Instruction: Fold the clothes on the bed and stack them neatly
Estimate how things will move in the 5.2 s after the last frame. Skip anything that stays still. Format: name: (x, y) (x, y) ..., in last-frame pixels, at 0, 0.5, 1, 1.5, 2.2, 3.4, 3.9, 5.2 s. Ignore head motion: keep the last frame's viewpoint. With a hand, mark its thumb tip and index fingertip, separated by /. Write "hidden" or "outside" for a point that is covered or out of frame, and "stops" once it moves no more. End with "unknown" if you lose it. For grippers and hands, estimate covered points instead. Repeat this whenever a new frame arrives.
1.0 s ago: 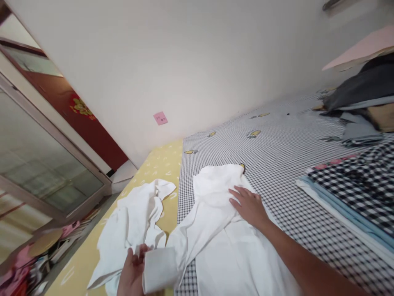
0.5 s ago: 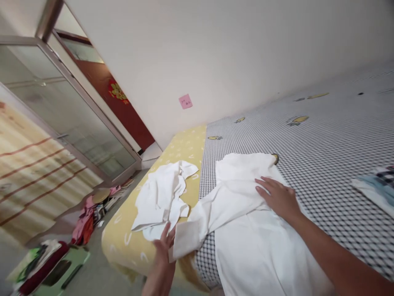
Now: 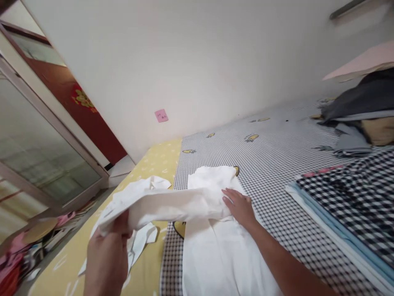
white long-sleeved shirt with tie strap: (217, 226) (219, 224) (219, 225) (228, 262) (234, 282) (238, 279) (237, 278) outside
left hand: (129, 210)/(121, 212) (186, 182)/(177, 186) (201, 184)/(191, 168) (163, 293)/(172, 272) outside outside outside unknown
right hand: (224, 197)/(220, 191) (234, 188)/(228, 186) (239, 187)/(234, 183) (239, 192)/(234, 179) outside outside outside outside

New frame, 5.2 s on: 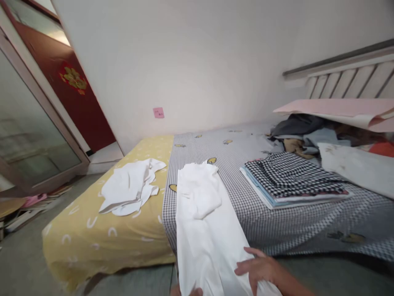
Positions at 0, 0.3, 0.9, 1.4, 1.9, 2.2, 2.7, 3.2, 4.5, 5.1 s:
white long-sleeved shirt with tie strap: (211, 229) (213, 240) (209, 232) (205, 204) (207, 208) (206, 205) (205, 205) (206, 203) (206, 206) (206, 209)
right hand: (244, 276)/(241, 281) outside outside (222, 207)/(218, 201) (229, 204)/(230, 192) (233, 205)/(228, 189) (217, 196)/(223, 201) (224, 190)/(223, 190) (218, 197)/(212, 190) (257, 225)/(236, 221)

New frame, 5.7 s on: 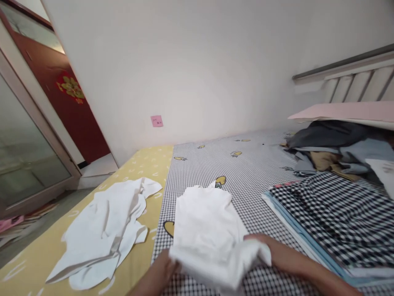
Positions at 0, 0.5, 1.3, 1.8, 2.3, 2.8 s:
white long-sleeved shirt with tie strap: (212, 237) (211, 219) (207, 211) (208, 211) (207, 211) (204, 212)
left hand: (183, 248)/(185, 253) (184, 200)/(181, 199) (175, 204)/(170, 198) (184, 215)/(181, 206) (185, 217)/(182, 206) (180, 215)/(178, 207)
right hand: (243, 247)/(240, 251) (226, 193)/(225, 188) (238, 192)/(236, 193) (236, 195)/(237, 204) (233, 197)/(235, 201) (210, 201)/(208, 194)

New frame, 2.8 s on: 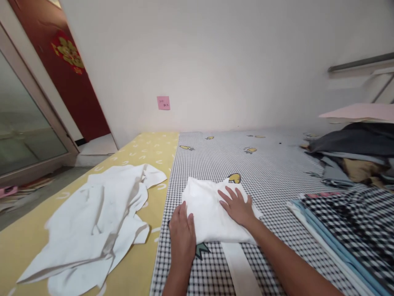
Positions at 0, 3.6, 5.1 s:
white long-sleeved shirt with tie strap: (215, 211) (237, 248) (246, 252)
right hand: (221, 199)/(219, 191) (241, 224)/(234, 205) (271, 247)/(256, 223)

